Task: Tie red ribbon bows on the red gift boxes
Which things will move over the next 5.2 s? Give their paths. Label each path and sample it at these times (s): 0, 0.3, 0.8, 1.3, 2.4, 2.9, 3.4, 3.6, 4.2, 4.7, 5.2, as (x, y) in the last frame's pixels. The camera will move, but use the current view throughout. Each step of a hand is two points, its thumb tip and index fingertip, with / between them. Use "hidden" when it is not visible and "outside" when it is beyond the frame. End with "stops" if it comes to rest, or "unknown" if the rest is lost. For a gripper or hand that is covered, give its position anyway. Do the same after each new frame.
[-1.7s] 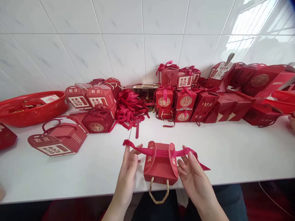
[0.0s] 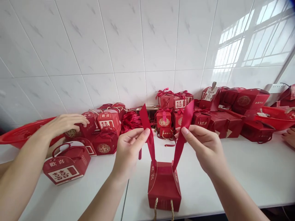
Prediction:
red satin ribbon: (164, 165) (165, 167) (164, 136) (162, 148) (162, 173) (163, 173) (163, 173) (163, 174) (166, 169) (167, 168) (166, 173)
left hand: (148, 130)/(151, 130) (154, 129)/(157, 130) (169, 138)/(170, 148) (155, 141)/(159, 140) (142, 172)/(141, 166) (155, 177)/(149, 167) (142, 171)/(143, 177) (145, 189)/(145, 193) (160, 173)/(172, 167) (161, 170)/(167, 179) (154, 167)/(156, 170)
right hand: (182, 131)/(180, 138) (178, 128)/(174, 129) (168, 139)/(168, 148) (174, 149)/(161, 150) (193, 168)/(187, 164) (172, 170)/(171, 164) (190, 182)/(199, 192) (184, 169)/(186, 177) (165, 173)/(171, 178) (171, 176)/(173, 177) (181, 176)/(183, 177)

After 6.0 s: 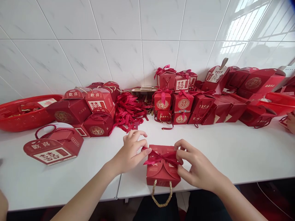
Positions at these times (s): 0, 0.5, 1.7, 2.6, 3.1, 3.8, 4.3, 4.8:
red gift box with gold rope handle: (163, 166) (164, 167) hidden (181, 56) (179, 66) stops
red satin ribbon: (162, 158) (163, 158) hidden (185, 46) (177, 57) stops
dark red strap with flower-shaped end: (136, 132) (136, 132) (136, 132) (136, 132) (136, 132) (136, 132) (135, 130) (147, 145)
left hand: (151, 148)/(145, 154) (149, 154)/(143, 157) unknown

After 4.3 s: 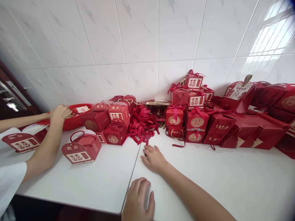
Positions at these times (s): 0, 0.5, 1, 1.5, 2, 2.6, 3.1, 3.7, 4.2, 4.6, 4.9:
dark red strap with flower-shaped end: (147, 142) (157, 160) (159, 153) (161, 147) (159, 149) (160, 154) (158, 170) (156, 171) (163, 137) stops
red satin ribbon: hidden hidden hidden hidden hidden hidden hidden hidden (144, 140) (147, 142) (155, 163)
left hand: (149, 192)/(151, 185) (149, 193)/(151, 188) (149, 180)/(151, 174) (161, 150)/(160, 147) (160, 151)/(158, 150) (161, 156)/(158, 157) (163, 155)/(162, 158) (163, 155)/(164, 159) (147, 145)/(147, 141) (144, 152)/(147, 149) (158, 185)/(156, 182)
right hand: (143, 157)/(143, 152) (157, 157)/(151, 155) (158, 164)/(152, 162) (164, 147)/(161, 146) (162, 153)/(159, 147) (164, 157)/(160, 154) (164, 157)/(163, 160) (163, 158)/(162, 160) (172, 148)/(171, 135) (165, 154)/(162, 150) (154, 158)/(152, 168)

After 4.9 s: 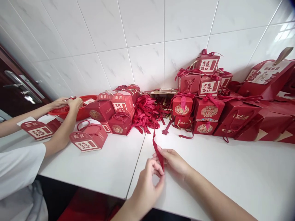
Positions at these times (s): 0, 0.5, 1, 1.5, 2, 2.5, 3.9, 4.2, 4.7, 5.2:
red satin ribbon: (159, 153) (177, 177) (167, 180) (175, 176) (179, 172) (186, 174) (173, 170) (165, 159) (168, 166) (172, 173)
red gift box with red rope handle: (120, 124) (120, 124) (120, 124) (122, 126) (161, 158) (160, 157) (158, 158) (158, 157) (157, 158) (158, 162)
left hand: (162, 175)/(160, 172) (147, 183)/(144, 177) unknown
right hand: (158, 148)/(156, 158) (181, 133)/(177, 135) (182, 132)/(181, 132) (180, 132)/(179, 133) (182, 130)/(180, 132) (181, 145)/(182, 156) (164, 141)/(162, 141) (183, 125)/(181, 128) (165, 135)/(167, 142) (154, 144)/(156, 151)

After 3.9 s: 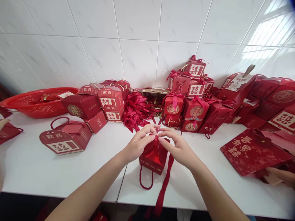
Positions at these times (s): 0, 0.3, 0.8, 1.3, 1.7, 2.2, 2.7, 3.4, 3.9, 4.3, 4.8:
red satin ribbon: (169, 166) (167, 155) (166, 162) (168, 169) (169, 168) (174, 169) (177, 170) (181, 156) (172, 158) (165, 154) (165, 152)
red gift box with red rope handle: (153, 156) (154, 154) (153, 156) (154, 159) (154, 161) (160, 161) (160, 159) (165, 164) (165, 165) stops
left hand: (155, 135)/(155, 140) (150, 146)/(152, 140) (141, 144)/(139, 139) (141, 148)/(138, 142) (141, 149)/(138, 143) (135, 151)/(136, 142) (144, 141)/(146, 141) (147, 151)/(137, 160) (140, 166)/(139, 174) (140, 157)/(141, 148) (126, 143)/(131, 139)
right hand: (160, 139)/(157, 138) (184, 122)/(181, 124) (163, 132)/(164, 139) (150, 141)/(151, 149) (152, 144)/(154, 152) (159, 140)/(158, 140) (172, 159)/(175, 162) (184, 149)/(188, 150) (188, 160)/(189, 172) (190, 153)/(181, 155) (199, 147)/(196, 145)

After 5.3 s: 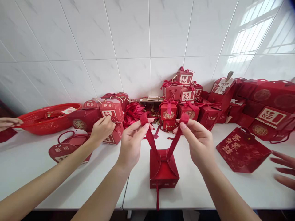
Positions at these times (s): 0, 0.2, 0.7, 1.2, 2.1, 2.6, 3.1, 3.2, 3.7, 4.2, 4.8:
red satin ribbon: (164, 156) (164, 154) (165, 152) (162, 140) (164, 159) (162, 160) (163, 159) (163, 159) (163, 161) (168, 162) (170, 158)
red gift box with red rope handle: (164, 169) (164, 169) (164, 169) (164, 169) (164, 168) (163, 168) (163, 168) (163, 167) (163, 169) (164, 175) (168, 171)
left hand: (148, 124)/(152, 119) (150, 119)/(155, 114) (159, 121)/(154, 119) (164, 136)/(154, 128) (122, 167)/(123, 165) (155, 158)/(155, 151) (157, 159)/(150, 156) (158, 159)/(150, 162) (148, 156)/(141, 166) (158, 169)/(157, 174) (161, 159)/(166, 164)
right hand: (181, 125)/(178, 124) (176, 122)/(174, 120) (173, 115)/(171, 114) (169, 135)/(161, 140) (206, 156)/(206, 155) (166, 169)/(161, 147) (173, 157)/(174, 147) (172, 157)/(175, 154) (183, 164)/(189, 175) (172, 156)/(169, 158) (175, 155)/(172, 157)

